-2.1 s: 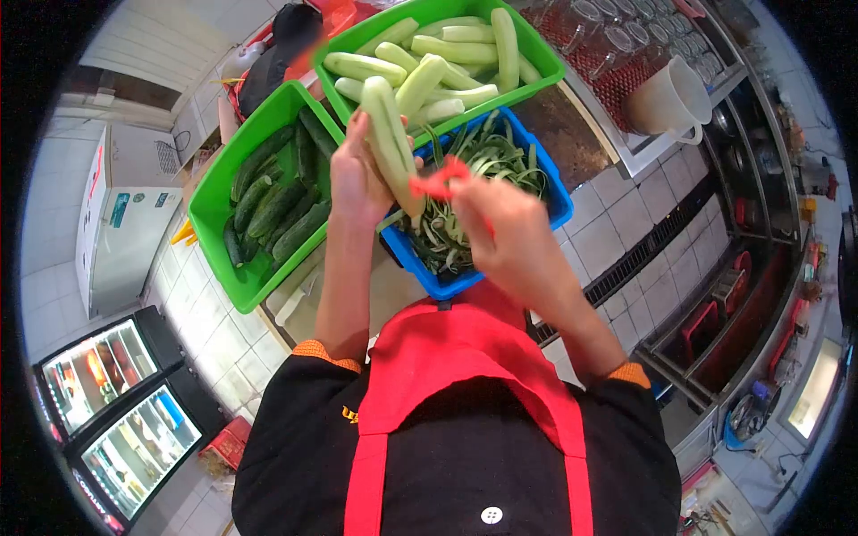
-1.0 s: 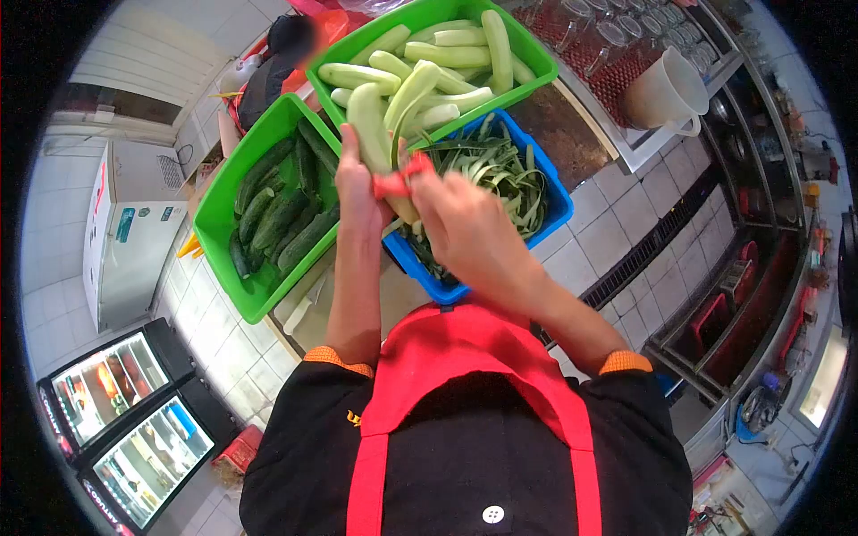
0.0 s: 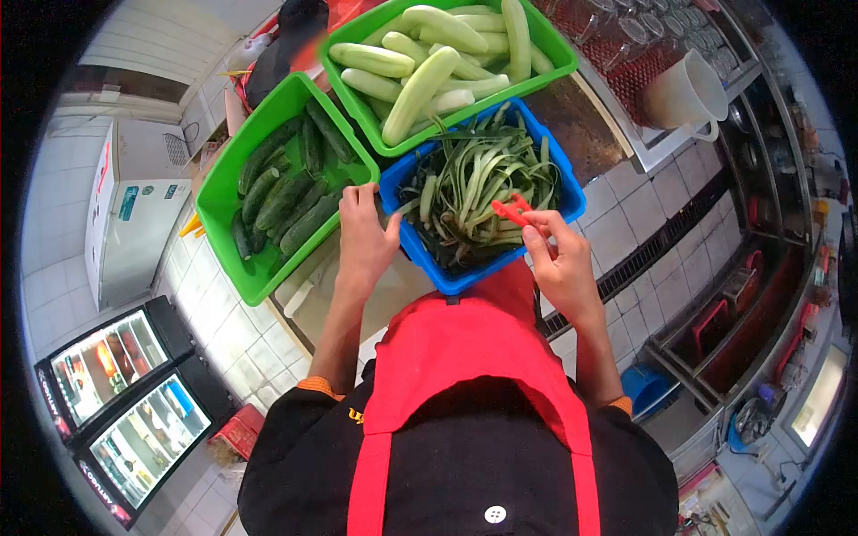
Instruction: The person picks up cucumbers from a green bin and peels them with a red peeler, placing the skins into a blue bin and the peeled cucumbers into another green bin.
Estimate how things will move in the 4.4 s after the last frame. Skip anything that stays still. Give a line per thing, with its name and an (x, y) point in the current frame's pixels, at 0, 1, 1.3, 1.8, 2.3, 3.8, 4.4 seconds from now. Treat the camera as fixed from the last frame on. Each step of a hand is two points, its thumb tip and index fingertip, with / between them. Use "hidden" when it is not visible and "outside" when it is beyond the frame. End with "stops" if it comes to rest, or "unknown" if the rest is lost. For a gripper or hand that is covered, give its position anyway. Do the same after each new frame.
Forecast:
red peeler: (515, 212) (531, 217) (524, 205) (465, 167) (439, 95) (438, 165) (460, 113)
long cucumber: (267, 150) (267, 150) (266, 152) (357, 155) (413, 174) (410, 154) (435, 172)
left hand: (392, 209)/(376, 181) (289, 144)/(257, 132) (281, 154)/(260, 142) (329, 117)/(374, 139) (388, 133)/(429, 147) (364, 107)/(418, 112) (405, 125)/(450, 126)
right hand: (527, 227)/(529, 218) (539, 239)/(548, 217) (535, 225)/(542, 208) (488, 187)/(486, 169) (459, 118)/(455, 96) (463, 187)/(467, 182) (488, 139)/(492, 131)

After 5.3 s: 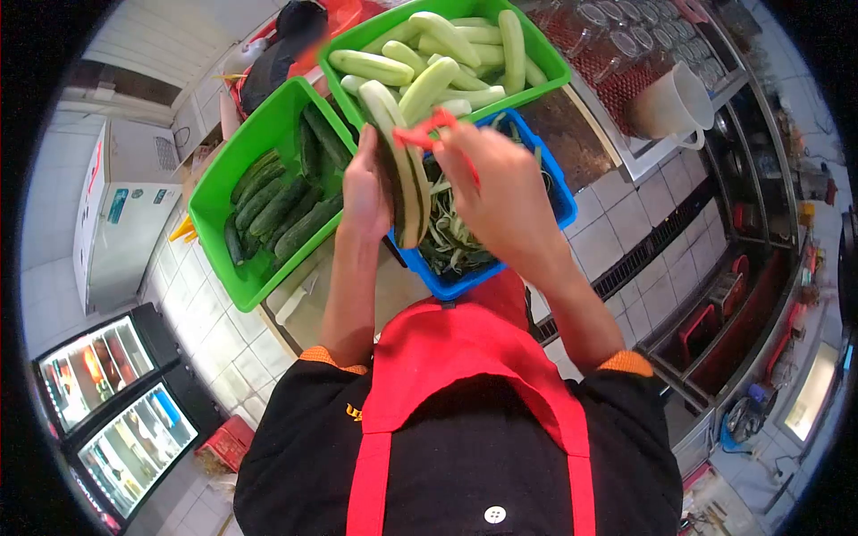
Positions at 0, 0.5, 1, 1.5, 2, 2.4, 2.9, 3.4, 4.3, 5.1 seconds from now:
red peeler: (425, 134) (434, 255) (463, 101) (479, 126) (446, 235) (464, 156) (428, 196) (444, 108) (448, 230) (419, 225)
long cucumber: (401, 162) (371, 151) (433, 179) (441, 179) (383, 166) (412, 167) (394, 158) (422, 174) (378, 158) (354, 164)
left hand: (364, 123)/(403, 116) (320, 130)/(361, 113) (404, 135)/(440, 145) (424, 144)/(451, 139) (336, 125)/(371, 126) (381, 134)/(424, 129) (355, 122)/(395, 125) (395, 136)/(420, 127) (346, 125)/(380, 125) (312, 129)/(354, 122)
right hand: (448, 151)/(459, 149) (452, 267)/(457, 265) (485, 121)/(495, 123) (500, 138)/(506, 142) (466, 247)/(468, 235) (489, 177)/(495, 171) (454, 215)/(457, 209) (461, 127)/(471, 124) (469, 243)/(478, 239) (437, 237)/(445, 234)

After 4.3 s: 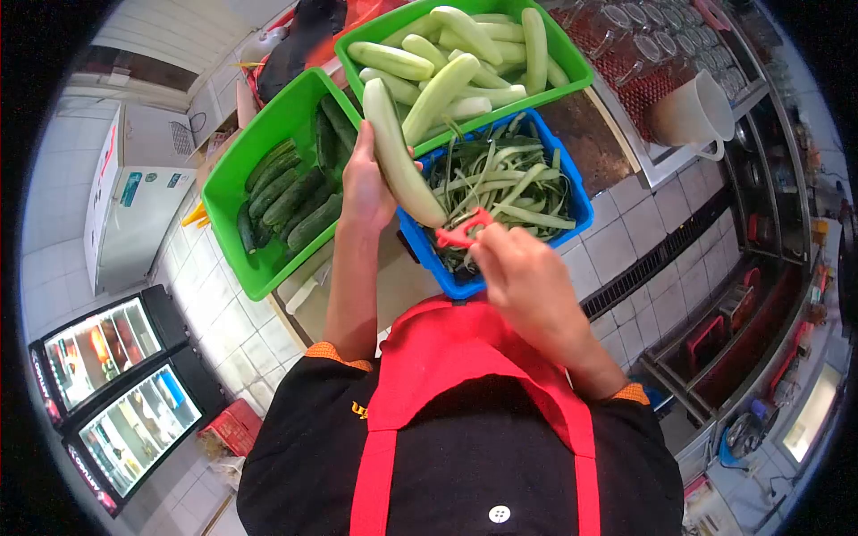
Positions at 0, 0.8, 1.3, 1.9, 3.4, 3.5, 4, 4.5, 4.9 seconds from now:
red peeler: (464, 232) (434, 226) (438, 97) (456, 156) (421, 125) (415, 185) (427, 122) (437, 170) (447, 211)
long cucumber: (395, 154) (370, 159) (425, 171) (406, 165) (404, 170) (379, 148) (419, 162) (410, 155) (390, 142)
left hand: (363, 119)/(398, 121) (329, 123)/(372, 117) (393, 119)/(427, 122) (372, 116)/(415, 123) (369, 99)/(414, 109) (336, 100)/(380, 100) (374, 99)/(420, 96) (367, 105)/(409, 101) (339, 102)/(381, 93)
right hand: (484, 246)/(493, 243) (452, 239)/(460, 236) (459, 122)/(469, 118) (477, 176)/(483, 171) (441, 138)/(451, 131) (435, 201)/(445, 198) (444, 142)/(448, 132) (454, 195)/(458, 186) (462, 231)/(467, 223)

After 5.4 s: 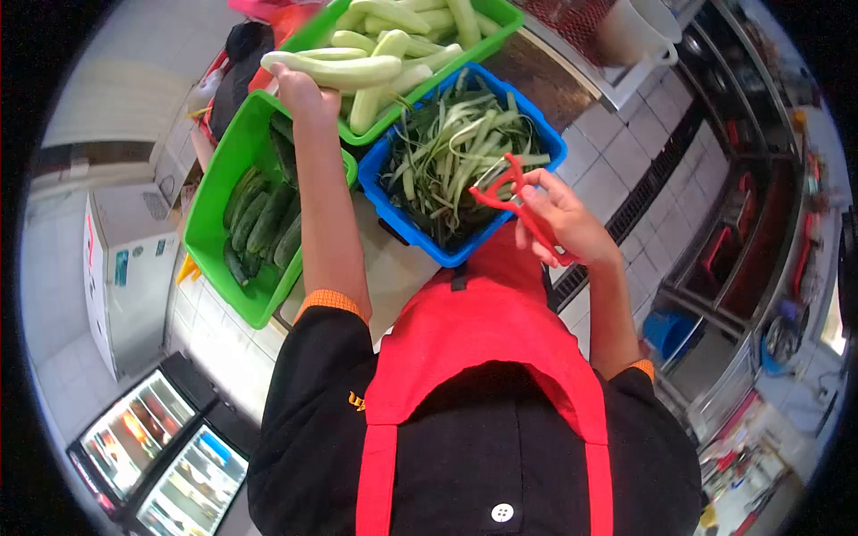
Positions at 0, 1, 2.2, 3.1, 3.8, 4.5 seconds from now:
red peeler: (501, 190) (645, 349) (553, 315) (538, 297) (593, 286) (626, 212)
long cucumber: (332, 70) hidden hidden hidden (364, 57) (364, 57)
dark green cucumber: (269, 218) (269, 218) (269, 218) (269, 218) (269, 218) (240, 195)
left hand: (274, 54)/(295, 38) (501, 100)/(498, 74) (508, 259)/(506, 263) (500, 239)/(493, 241) (479, 190)/(468, 169) (232, 188)/(232, 175)
right hand: (528, 184)/(515, 190) (648, 354)/(637, 347) (548, 317)/(544, 318) (532, 297)/(529, 299) (580, 290)/(581, 293) (622, 213)/(608, 216)

